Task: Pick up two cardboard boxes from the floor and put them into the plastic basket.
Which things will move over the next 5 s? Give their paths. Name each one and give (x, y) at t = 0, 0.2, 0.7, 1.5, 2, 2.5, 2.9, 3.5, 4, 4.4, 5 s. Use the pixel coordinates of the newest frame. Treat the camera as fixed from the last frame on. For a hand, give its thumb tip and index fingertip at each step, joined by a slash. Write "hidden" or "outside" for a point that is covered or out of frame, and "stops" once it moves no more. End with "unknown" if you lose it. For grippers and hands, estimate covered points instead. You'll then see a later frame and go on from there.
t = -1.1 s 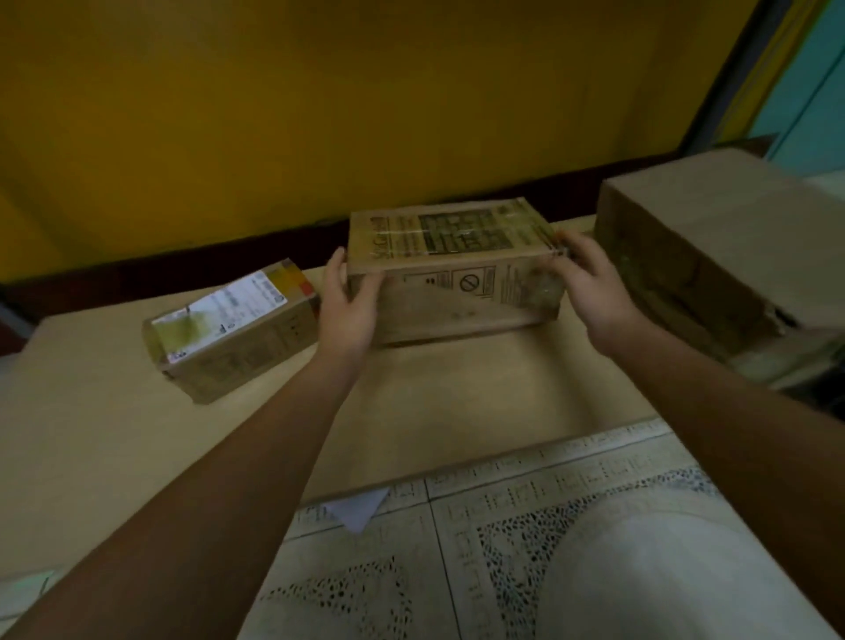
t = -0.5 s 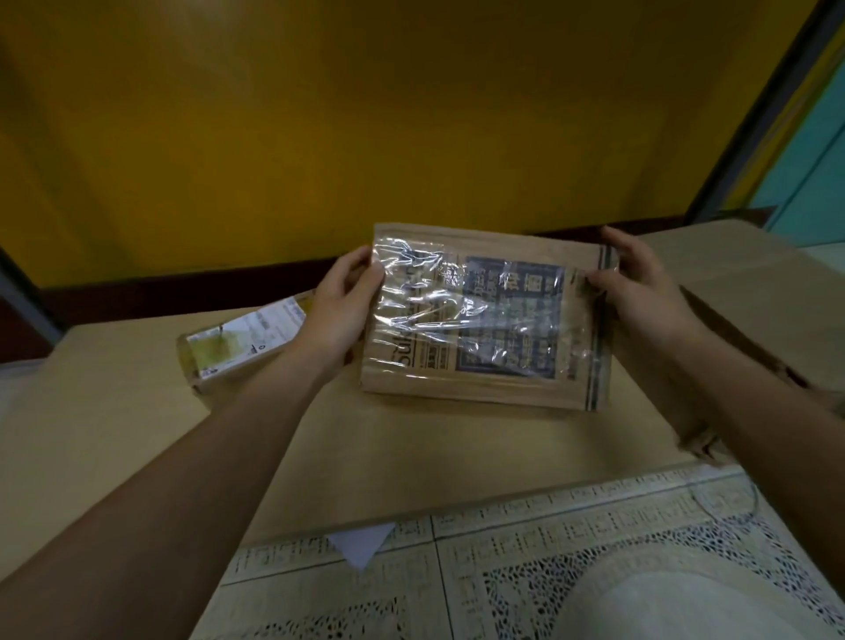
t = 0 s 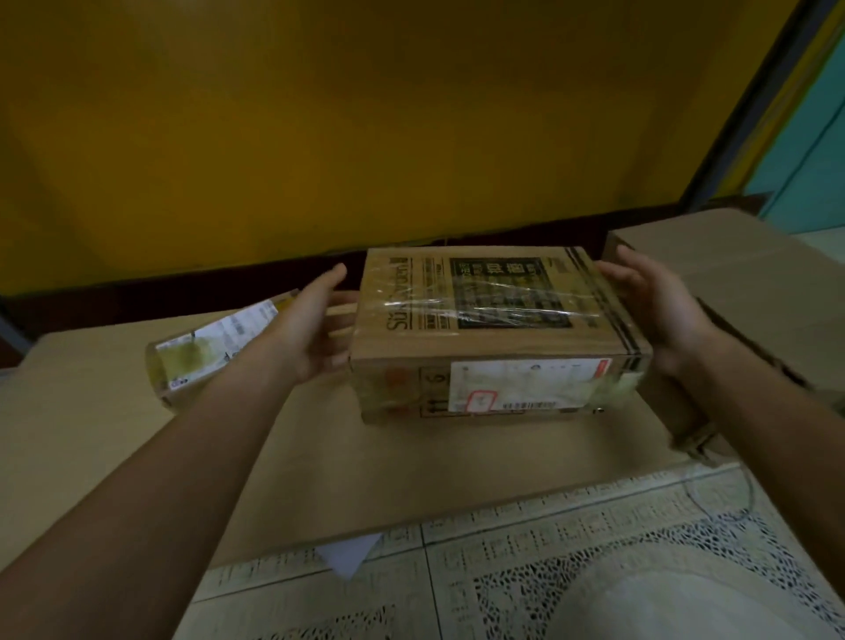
taped cardboard box with black print: (494, 333) (483, 324) (476, 282) (437, 306) (411, 292) stops
plain cardboard box with torn white label: (739, 310) (739, 310) (739, 310) (739, 310) (739, 310) (756, 344) (681, 339) (679, 343) (712, 338) (685, 309) outside
left hand: (350, 267)/(373, 299) (351, 248)/(377, 263) (354, 250)/(343, 272) (419, 280)/(367, 248) (588, 310)/(592, 239) (671, 378)/(610, 323) (604, 286)/(580, 270) (606, 336)/(563, 369) (633, 345)/(617, 347) (612, 299)/(566, 253) outside
right hand: (610, 253)/(577, 267) (605, 259)/(572, 276) (611, 229)/(574, 240) (475, 257)/(452, 263) (663, 284)/(707, 203) (740, 333)/(739, 279) (767, 315)/(743, 286) (606, 332)/(625, 274) (842, 303)/(774, 271) (744, 315)/(771, 226) outside

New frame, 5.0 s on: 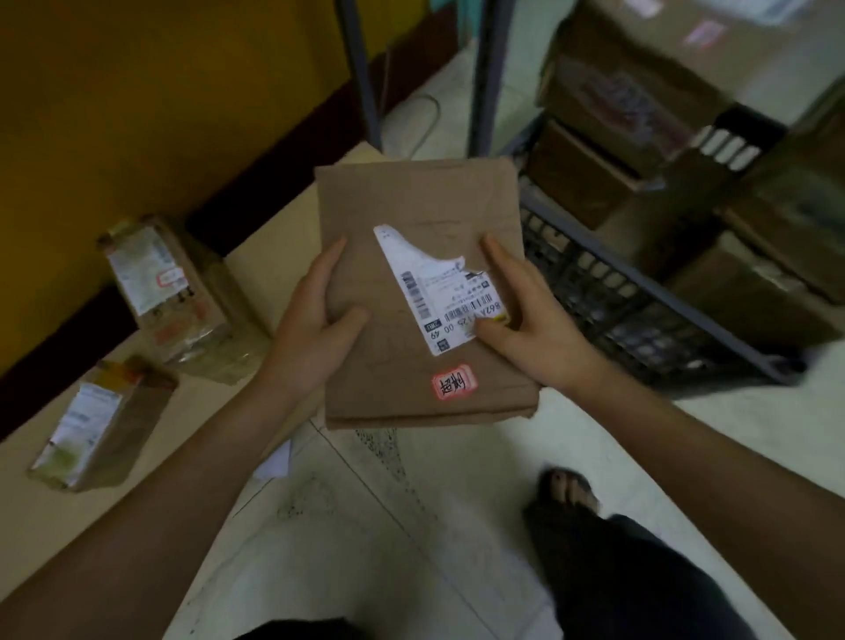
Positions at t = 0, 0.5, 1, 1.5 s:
plain cardboard box with torn white label: (425, 293) outside outside outside
left hand: (360, 301)/(345, 229) outside outside outside
right hand: (470, 321)/(485, 234) outside outside outside

